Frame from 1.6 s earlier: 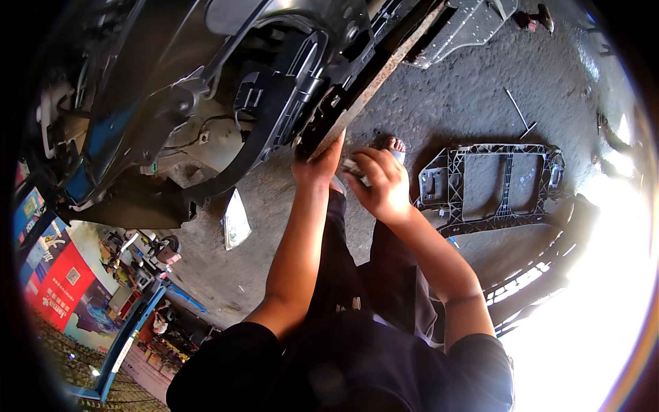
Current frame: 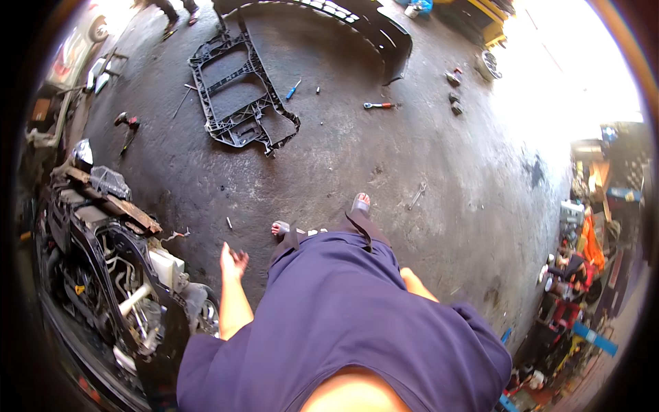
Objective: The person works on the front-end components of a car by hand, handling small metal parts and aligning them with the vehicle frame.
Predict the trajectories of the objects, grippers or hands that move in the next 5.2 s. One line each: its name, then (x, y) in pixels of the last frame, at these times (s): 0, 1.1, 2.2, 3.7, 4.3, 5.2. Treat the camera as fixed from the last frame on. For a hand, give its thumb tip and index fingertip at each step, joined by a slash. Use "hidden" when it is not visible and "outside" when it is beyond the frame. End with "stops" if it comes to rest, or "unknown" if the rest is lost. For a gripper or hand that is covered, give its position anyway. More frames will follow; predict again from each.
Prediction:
small metal parts: (238, 255) (263, 251) (279, 250) (310, 140) (290, 136) (262, 131)
left hand: (225, 245)/(232, 255) (255, 255)/(258, 250) (274, 261)/(275, 252) (100, 258)/(98, 269) (90, 259)/(97, 270) (93, 262)/(107, 274)
right hand: (397, 277)/(400, 278) (422, 187)/(420, 187) (308, 110)/(308, 108) (305, 136)/(303, 133) (250, 114)/(251, 117) (257, 128)/(260, 130)

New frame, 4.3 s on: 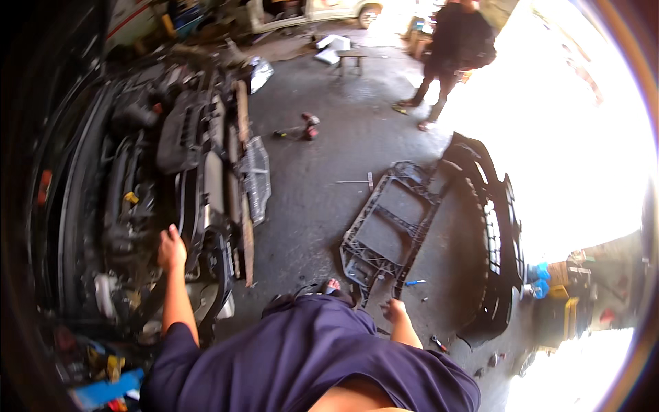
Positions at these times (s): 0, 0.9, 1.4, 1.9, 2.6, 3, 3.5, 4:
small metal parts: (387, 336) (378, 314) (374, 313) (372, 322) (372, 316) (377, 334) (375, 309) (394, 314)
left hand: (171, 228)/(165, 235) (169, 228)/(167, 243) (167, 231)/(167, 244) (167, 232)/(166, 245) (166, 230)/(162, 247) (164, 232)/(163, 249) (167, 236)/(166, 247) (159, 222)/(153, 224)
right hand: (387, 299)/(383, 298) (378, 309)/(376, 309) (375, 308)/(373, 310) (372, 315)/(369, 315) (373, 309)/(372, 312) (377, 326)/(374, 328) (374, 302)/(373, 308) (392, 306)/(390, 309)

